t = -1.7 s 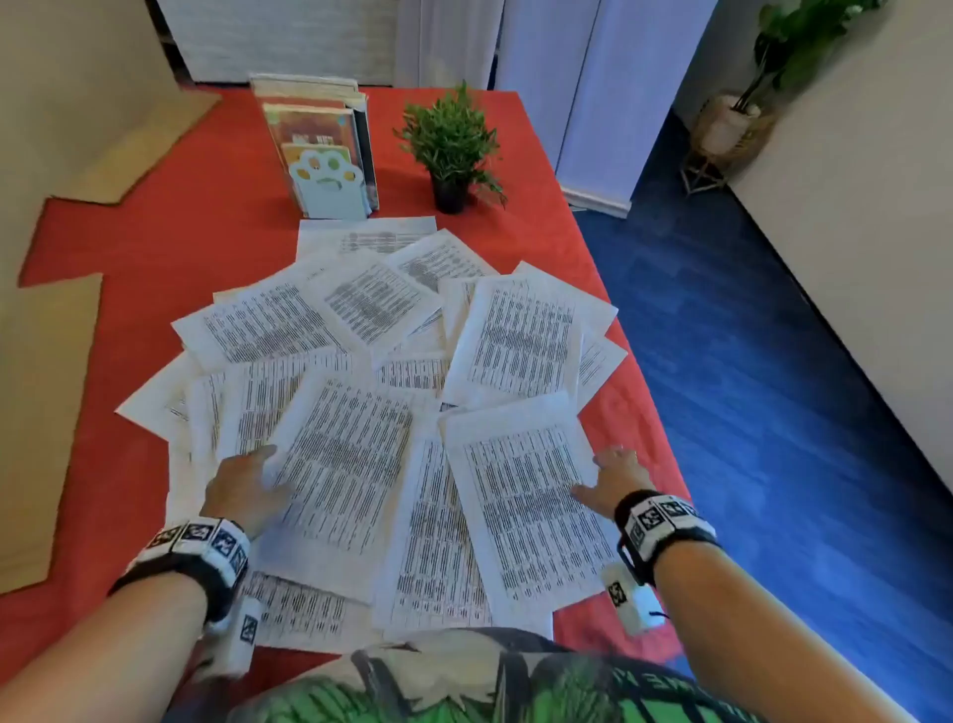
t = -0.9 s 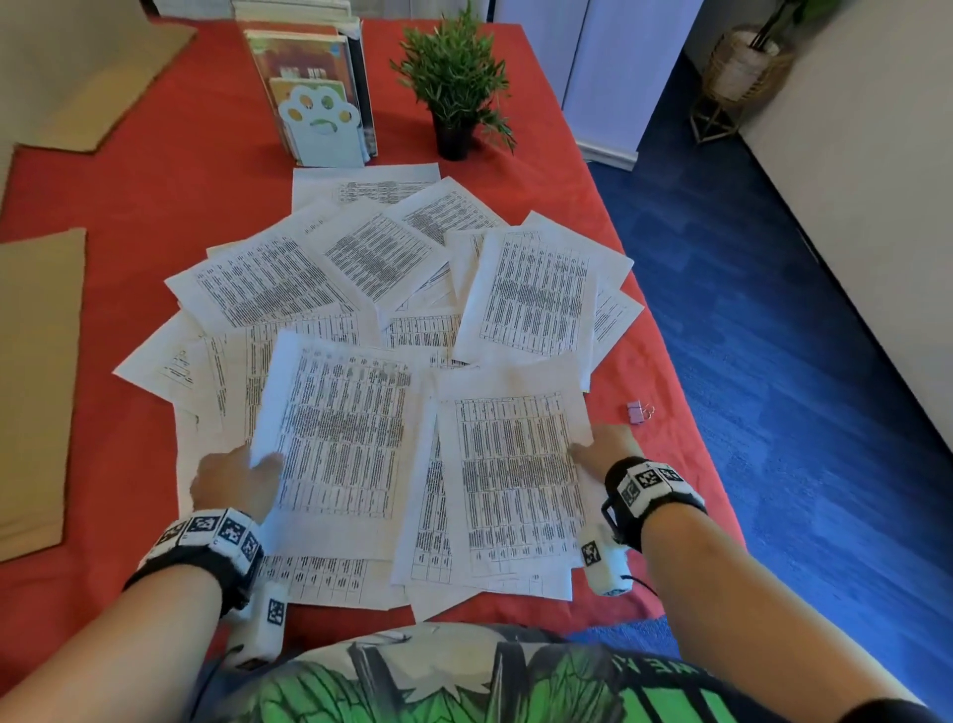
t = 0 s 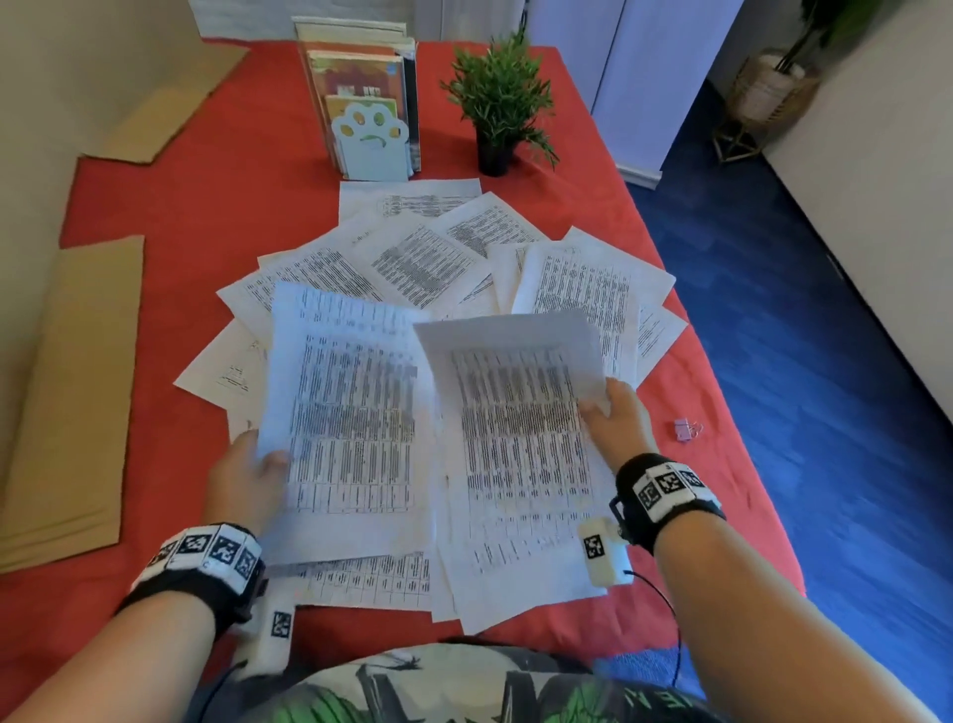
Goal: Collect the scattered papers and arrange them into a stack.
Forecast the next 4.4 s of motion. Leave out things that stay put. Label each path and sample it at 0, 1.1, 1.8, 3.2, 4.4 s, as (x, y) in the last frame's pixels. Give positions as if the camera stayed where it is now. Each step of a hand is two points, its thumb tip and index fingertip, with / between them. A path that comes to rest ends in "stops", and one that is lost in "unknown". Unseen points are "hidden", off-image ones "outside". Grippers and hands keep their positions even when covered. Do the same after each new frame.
stack of printed papers: (518, 425) (538, 322) (496, 307) (514, 441) (455, 431)
left hand: (279, 452)/(276, 435) (303, 438)/(293, 441) (230, 415)/(230, 398) (263, 375)/(199, 349) (311, 434)/(307, 413)
right hand: (590, 400)/(590, 391) (612, 304)/(629, 269) (581, 279)/(577, 284) (570, 410)/(574, 409) (518, 399)/(522, 384)

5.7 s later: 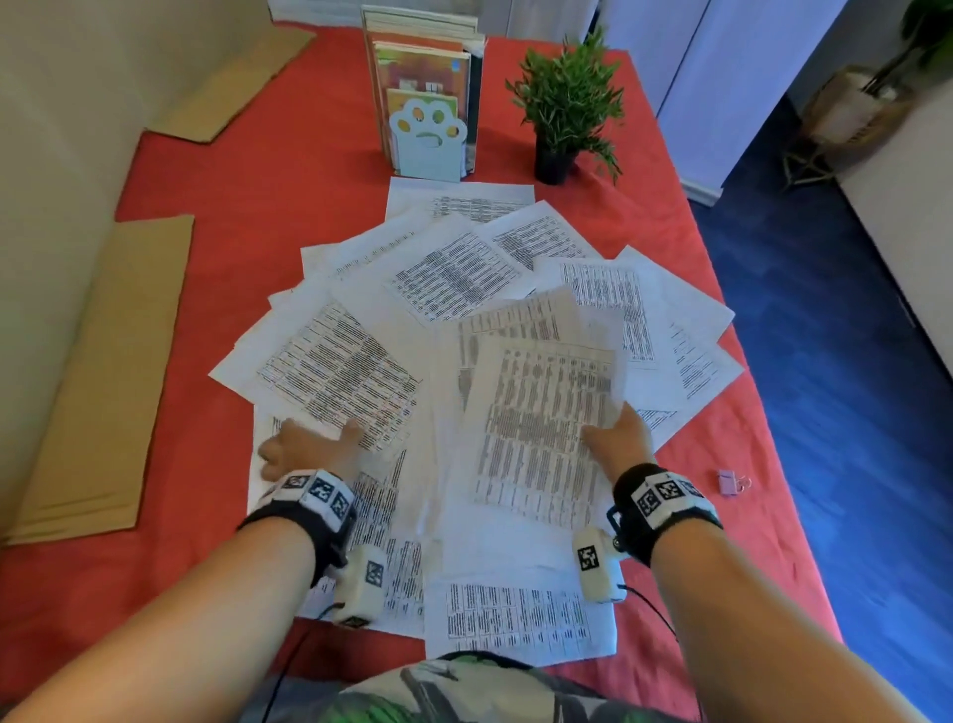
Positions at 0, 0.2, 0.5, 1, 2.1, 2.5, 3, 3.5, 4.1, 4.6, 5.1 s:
stack of printed papers: (533, 432) (555, 418) (534, 432) (519, 457) (480, 490) (463, 437) (463, 425) (417, 421) (451, 444) (462, 448) (461, 437)
left hand: (357, 425)/(297, 430) (350, 450)/(294, 426) (320, 459)/(315, 424) (367, 496)/(382, 448) (423, 490)/(397, 443) (397, 433)/(369, 384) (420, 427)/(386, 394) (361, 444)/(331, 392) (393, 452)/(351, 380) (410, 452)/(393, 474) (378, 456)/(351, 432)
right hand: (590, 429)/(592, 408) (607, 413)/(615, 399) (586, 433)/(592, 413) (576, 451)/(583, 426) (527, 471)/(530, 450) (529, 430)/(536, 404) (675, 400)/(720, 383) (670, 379)/(669, 368) (706, 333)/(702, 326) (565, 430)/(566, 416) (577, 457)/(576, 460)

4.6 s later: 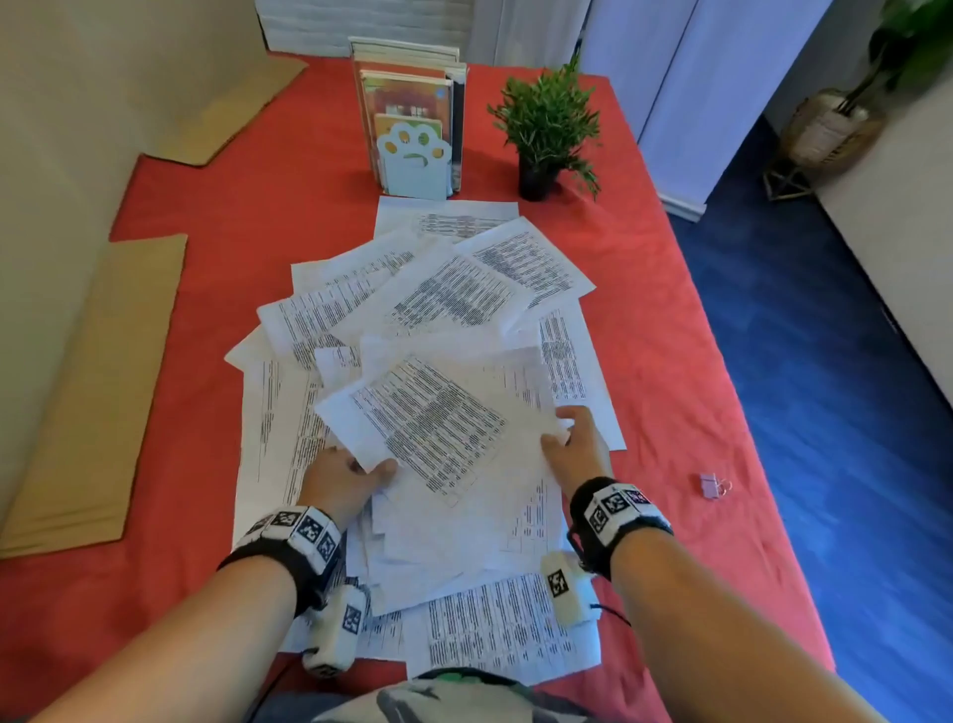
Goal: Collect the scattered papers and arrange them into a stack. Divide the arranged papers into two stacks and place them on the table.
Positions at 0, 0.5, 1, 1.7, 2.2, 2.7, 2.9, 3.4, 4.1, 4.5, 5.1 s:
stack of printed papers: (447, 455) (445, 443) (443, 403) (477, 346) (461, 346) (455, 357) (461, 342) (467, 353) (462, 345) (471, 337) (472, 352)
left hand: (395, 458)/(379, 480) (364, 463)/(338, 440) (389, 431)/(368, 392) (427, 353)/(373, 309) (344, 239)/(339, 260) (399, 375)/(357, 322) (403, 363)/(373, 322) (420, 342)/(377, 308) (390, 338)/(383, 301) (393, 308)/(377, 273) (392, 273)/(356, 252)
right hand: (548, 435)/(549, 421) (560, 462)/(559, 464) (512, 448)/(539, 394) (540, 371)/(565, 308) (550, 358)/(578, 278) (532, 376)/(540, 321) (526, 368)/(538, 332) (535, 362)/(573, 291) (555, 326)/(550, 261) (546, 345)/(572, 287) (537, 361)/(559, 319)

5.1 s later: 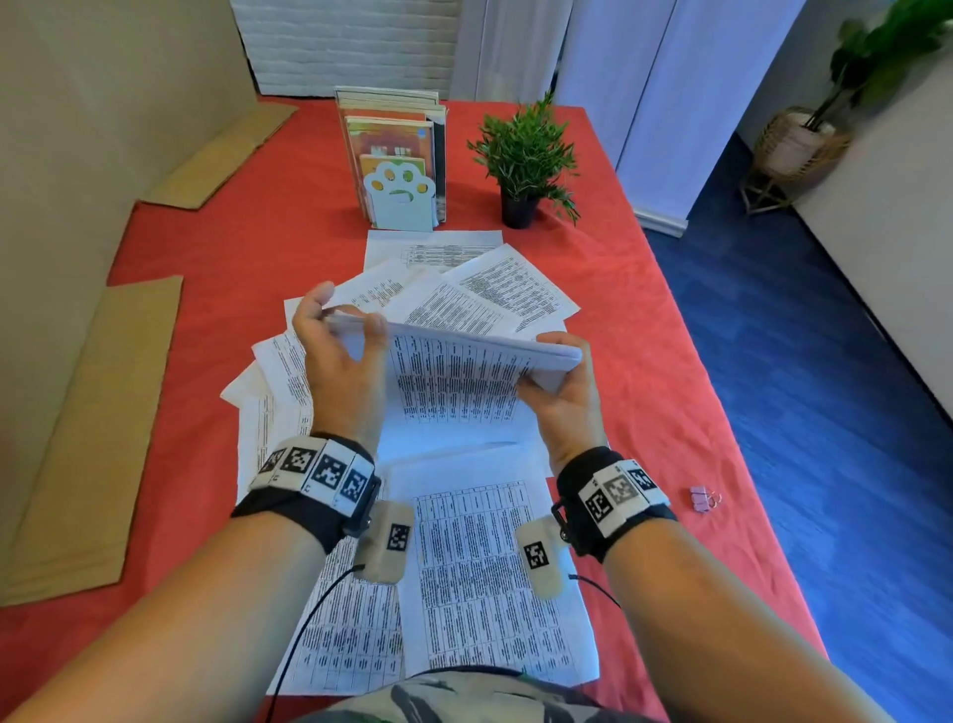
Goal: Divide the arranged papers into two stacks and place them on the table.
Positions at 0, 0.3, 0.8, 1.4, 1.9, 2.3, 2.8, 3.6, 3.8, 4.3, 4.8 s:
stack of printed papers: (459, 380) (458, 377) (463, 363) (499, 353) (640, 372) stops
stack of printed papers: hidden hidden hidden (492, 576) (492, 576) (465, 574) (423, 541) (407, 503) (429, 464) (449, 430) (420, 497)
left hand: (377, 312)/(342, 294) (392, 389)/(374, 347) (399, 367)/(383, 346) (452, 389)/(439, 374) (441, 537)/(398, 464) (406, 528)/(384, 467) (314, 498)/(295, 464) (322, 515)/(342, 483) (325, 453)/(327, 427) (315, 403)/(246, 410) (323, 479)/(288, 440)
right hand: (520, 387)/(538, 346) (521, 373)/(538, 331) (538, 369)/(538, 353) (605, 399)/(599, 385) (715, 420)/(714, 414) (608, 416)/(601, 400) (483, 481)/(489, 489) (459, 459)/(463, 443) (479, 423)/(484, 400) (498, 382)/(511, 372) (458, 417)/(460, 427)

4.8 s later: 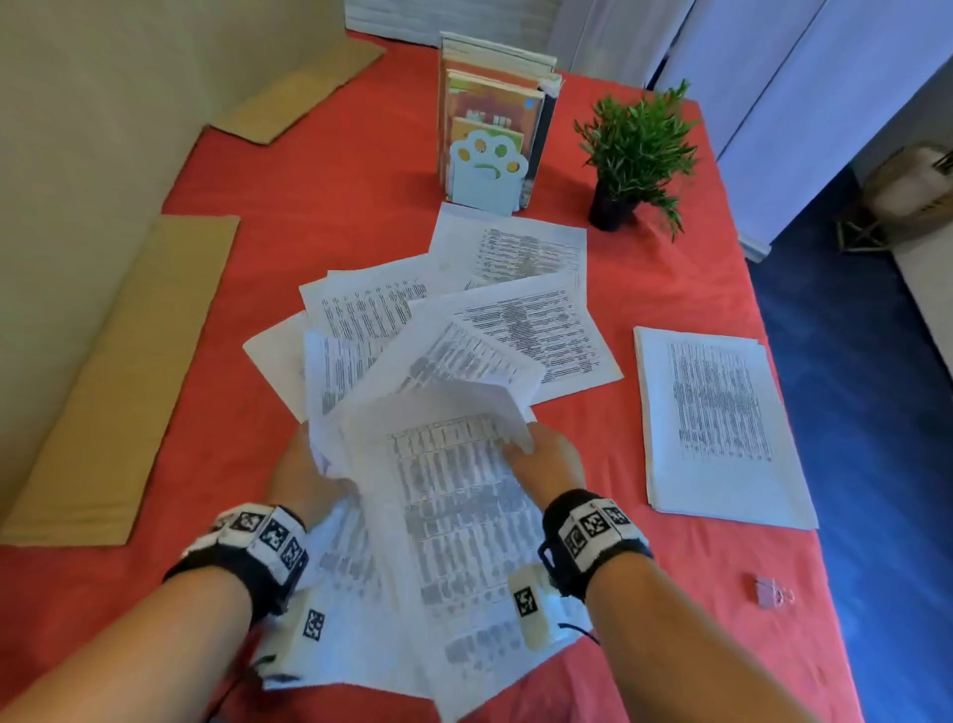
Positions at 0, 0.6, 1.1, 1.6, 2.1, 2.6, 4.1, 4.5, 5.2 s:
stack of printed papers: (454, 522) (482, 501) (482, 546) (442, 559) (392, 445) (377, 392) (480, 499) (472, 460) (513, 448)
left hand: (354, 481)/(324, 427) (374, 449)/(369, 420) (363, 516)/(347, 474) (350, 497)/(334, 527) (328, 437)/(326, 407) (322, 370)/(285, 364) (429, 471)/(409, 441) (417, 447)/(417, 423) (393, 475)/(388, 434)
right hand: (513, 442)/(513, 455) (554, 470)/(548, 456) (564, 482)/(578, 452) (506, 499)/(518, 492) (543, 409)/(552, 382) (508, 419)/(489, 412) (531, 471)/(565, 433) (541, 445)/(573, 417) (576, 446)/(576, 437)

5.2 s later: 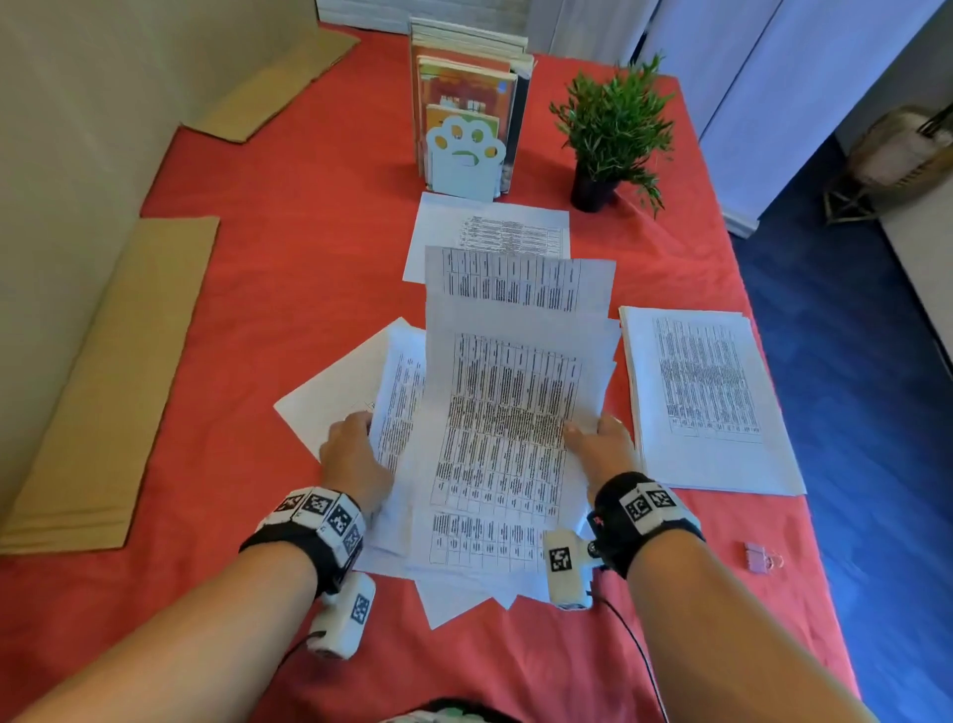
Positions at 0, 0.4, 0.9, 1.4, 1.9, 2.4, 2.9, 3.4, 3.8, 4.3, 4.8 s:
stack of printed papers: (503, 432) (489, 440) (503, 447) (472, 450) (464, 412) (506, 452) (511, 446) (515, 464) (502, 492) (480, 496) (483, 492)
printed paper sheet: (490, 237) (490, 237) (490, 237) (490, 237) (490, 237) (490, 237) (490, 237) (426, 196) (375, 301) (457, 479) (484, 476)
left hand: (385, 464)/(377, 425) (413, 434)/(397, 417) (342, 437)/(342, 419) (416, 444)/(381, 417) (406, 421)/(399, 374) (406, 278)/(396, 271) (425, 277)/(398, 275) (325, 224)/(325, 202) (268, 268)/(282, 271) (344, 371)/(344, 382) (362, 436)/(329, 406)
right hand: (564, 427)/(564, 417) (559, 432)/(557, 422) (577, 449)/(576, 439) (534, 443)/(537, 414) (507, 388)/(544, 355) (572, 423)/(573, 405) (570, 420)/(573, 402) (568, 430)/(574, 410) (560, 451)/(570, 415) (593, 398)/(575, 411) (565, 460)/(556, 430)

